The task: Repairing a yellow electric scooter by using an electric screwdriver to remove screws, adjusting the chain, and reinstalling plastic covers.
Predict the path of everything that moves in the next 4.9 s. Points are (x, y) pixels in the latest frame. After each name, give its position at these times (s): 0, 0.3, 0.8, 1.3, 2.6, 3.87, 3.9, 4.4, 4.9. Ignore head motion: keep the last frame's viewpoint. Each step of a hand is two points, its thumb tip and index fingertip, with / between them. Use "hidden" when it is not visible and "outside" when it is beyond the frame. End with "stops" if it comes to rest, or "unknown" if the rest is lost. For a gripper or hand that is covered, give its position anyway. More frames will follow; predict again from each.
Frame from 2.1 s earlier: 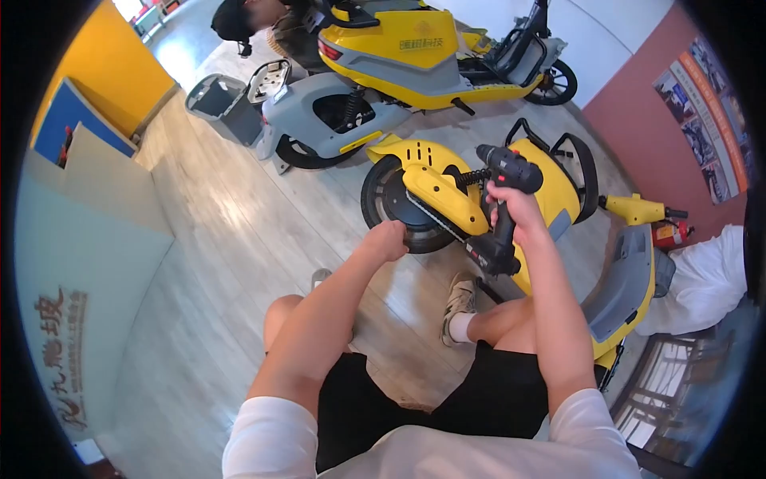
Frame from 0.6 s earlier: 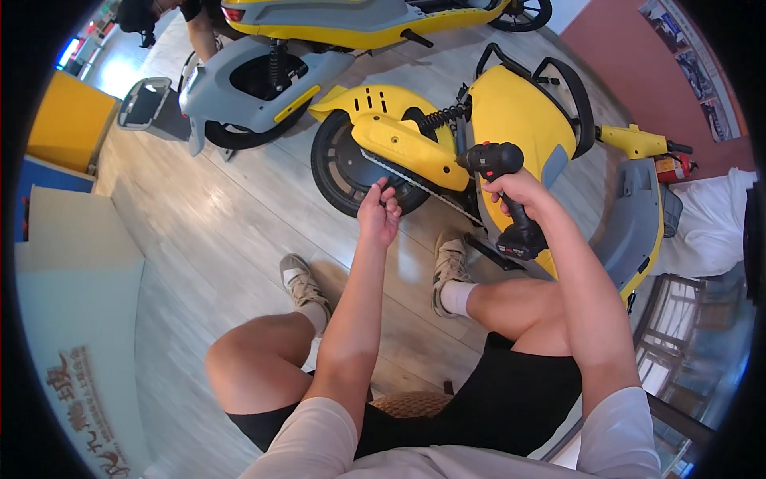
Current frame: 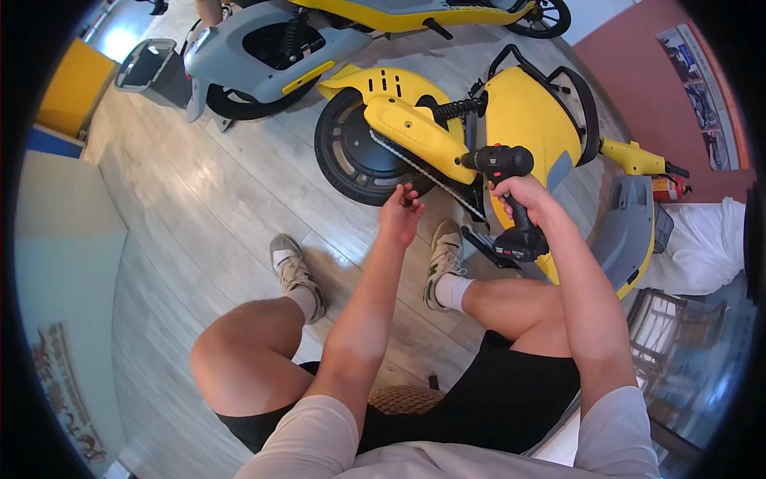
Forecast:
black cordless electric screwdriver: (511, 192) (508, 190) (508, 177) (508, 178) (517, 177) stops
left hand: (398, 185)/(408, 186) (396, 184)/(407, 186) (404, 185)/(414, 189) (414, 183)/(423, 186) (421, 186)/(429, 189) (440, 177)/(447, 181) stops
right hand: (496, 193)/(496, 190) (494, 191)/(492, 188) (495, 184)/(495, 178) (496, 186)/(495, 182) (502, 183)/(501, 177) stops

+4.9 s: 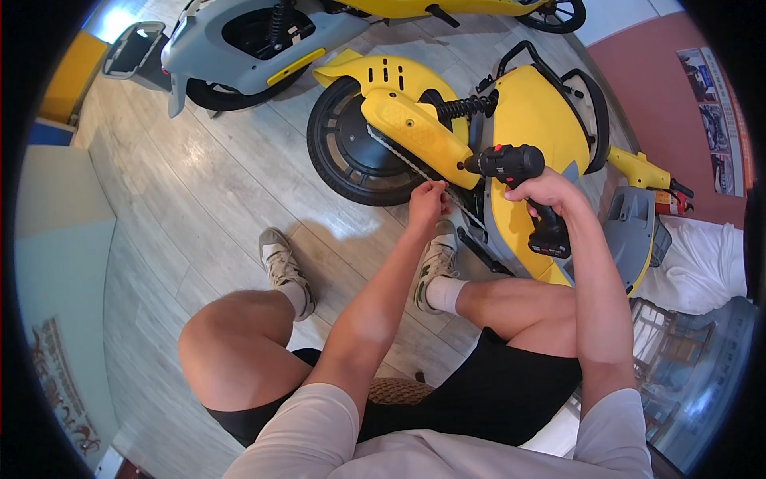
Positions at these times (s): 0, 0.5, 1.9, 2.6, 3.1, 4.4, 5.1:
black cordless electric screwdriver: (527, 190) (529, 191) (543, 187) (543, 192) (516, 185) (361, 231) (364, 231)
left hand: (442, 182)/(448, 186) (440, 174)/(441, 180) (464, 172)/(457, 168) (470, 116)/(473, 127) (396, 153)/(407, 161) (271, 143)/(294, 139) (323, 140)/(333, 110)
right hand: (508, 196)/(510, 189) (510, 195)/(511, 186) (523, 188)/(525, 179) (526, 192)/(527, 184) (503, 194)/(509, 187) (399, 259)/(406, 237) (401, 262)/(405, 236)

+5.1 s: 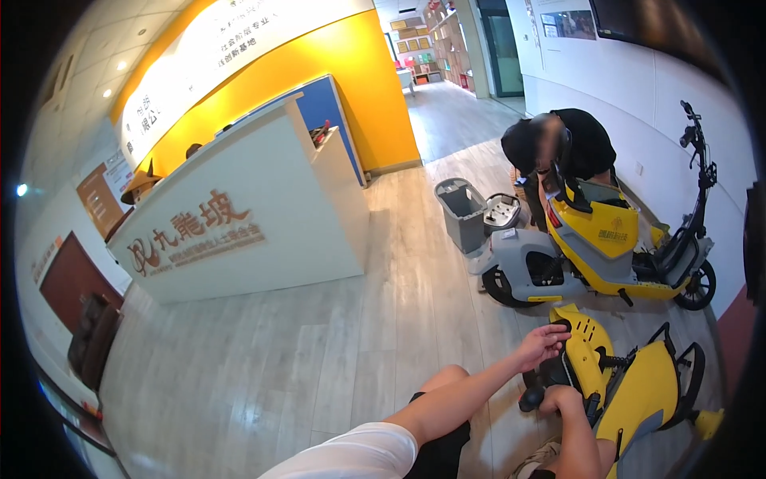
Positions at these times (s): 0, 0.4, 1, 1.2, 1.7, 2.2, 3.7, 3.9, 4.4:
black cordless electric screwdriver: (535, 395) (542, 400) (541, 400) (542, 400) (544, 400) (541, 404) (569, 387) (599, 388) (607, 357)
left hand: (556, 337)/(565, 328) (552, 335)/(561, 325) (555, 333)/(564, 325) (556, 333)/(565, 324) (559, 339)/(566, 324) (552, 351)/(563, 333) (535, 319)/(546, 304) (540, 320)/(552, 304) (542, 318)/(549, 312)
right hand: (542, 419)/(549, 411) (546, 425)/(555, 417) (546, 423)/(556, 415) (547, 423)/(557, 414) (548, 423)/(556, 415) (545, 427)/(556, 417) (565, 407)/(573, 402) (586, 388)/(590, 388) (599, 356)/(601, 357)

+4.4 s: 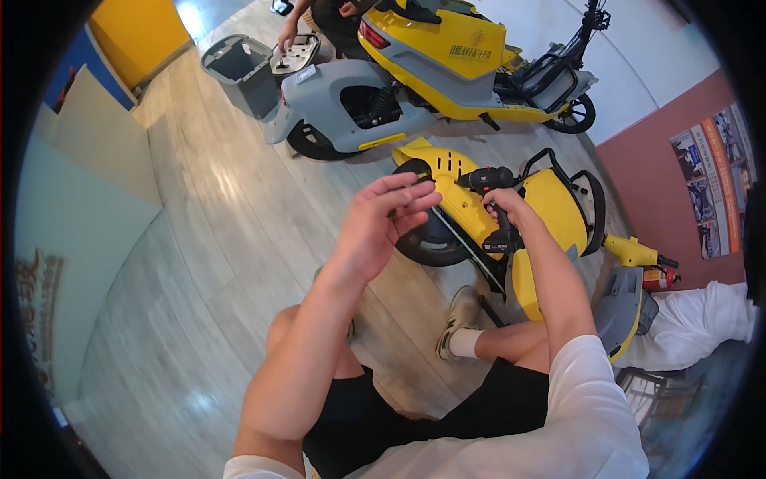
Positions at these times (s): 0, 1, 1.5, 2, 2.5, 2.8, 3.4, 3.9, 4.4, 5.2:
black cordless electric screwdriver: (496, 201) (499, 209) (472, 173) (491, 182) (497, 189) (500, 193) (501, 196) (496, 194) (477, 172) (492, 186)
left hand: (408, 196)/(414, 179) (405, 193)/(414, 184) (406, 195)/(418, 186) (402, 191)/(410, 182) (407, 195)/(415, 186) (413, 198)/(420, 189) (412, 200)/(420, 191) (410, 202)/(417, 194) (392, 196)/(401, 187) (396, 200)/(404, 192)
right hand: (485, 200)/(488, 201) (487, 203)/(489, 205) (474, 185)/(479, 182) (475, 191)/(479, 190) (477, 188)/(481, 190) (479, 185)/(482, 186) (484, 186)/(488, 189) (480, 192)/(482, 192) (480, 183)/(483, 179) (485, 189)/(487, 186)

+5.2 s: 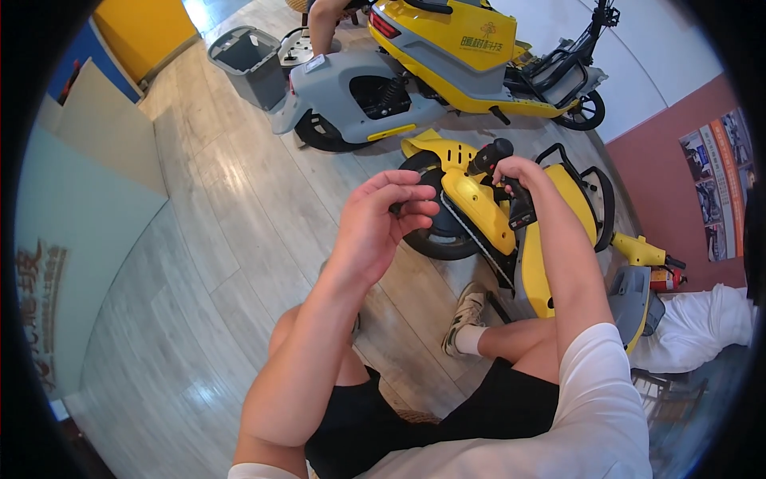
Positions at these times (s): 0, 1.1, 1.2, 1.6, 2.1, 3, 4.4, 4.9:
black cordless electric screwdriver: (504, 175) (505, 204) (501, 216) (428, 295) (430, 297) (402, 315) stops
yellow plastic chain cover: (479, 211) (479, 211) (479, 211) (479, 211) (479, 211) (479, 211) (468, 202) (409, 268)
small black screw: (396, 208) (401, 206) (398, 206) (387, 208) (346, 202) (303, 207) (357, 233) (379, 234)
right hand: (494, 180)/(496, 178) (492, 201)/(495, 200) (488, 213)/(491, 211) (427, 301)/(427, 290) (431, 306)/(429, 293) (381, 280)/(382, 275) (477, 230)/(495, 200) (418, 300)/(423, 272)

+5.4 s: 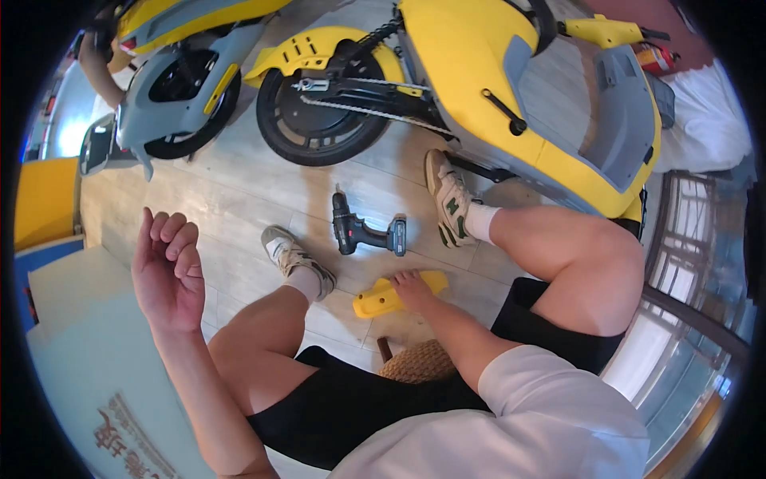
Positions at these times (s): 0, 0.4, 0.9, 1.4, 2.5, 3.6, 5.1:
small black screw: (201, 211) (222, 196) (347, 187) hidden (310, 229) (312, 237) (320, 228)
left hand: (145, 216)/(154, 240) (217, 150)/(226, 163) (351, 164)/(359, 169) (361, 189)/(369, 198) (313, 229)/(313, 228) (319, 238)/(312, 235) (324, 231)/(318, 234)
right hand: (402, 299)/(391, 282) (405, 207)/(411, 193) (497, 308)/(483, 286) (449, 327)/(434, 311) (460, 286)/(416, 276) (471, 308)/(435, 304) (475, 313)/(432, 300)

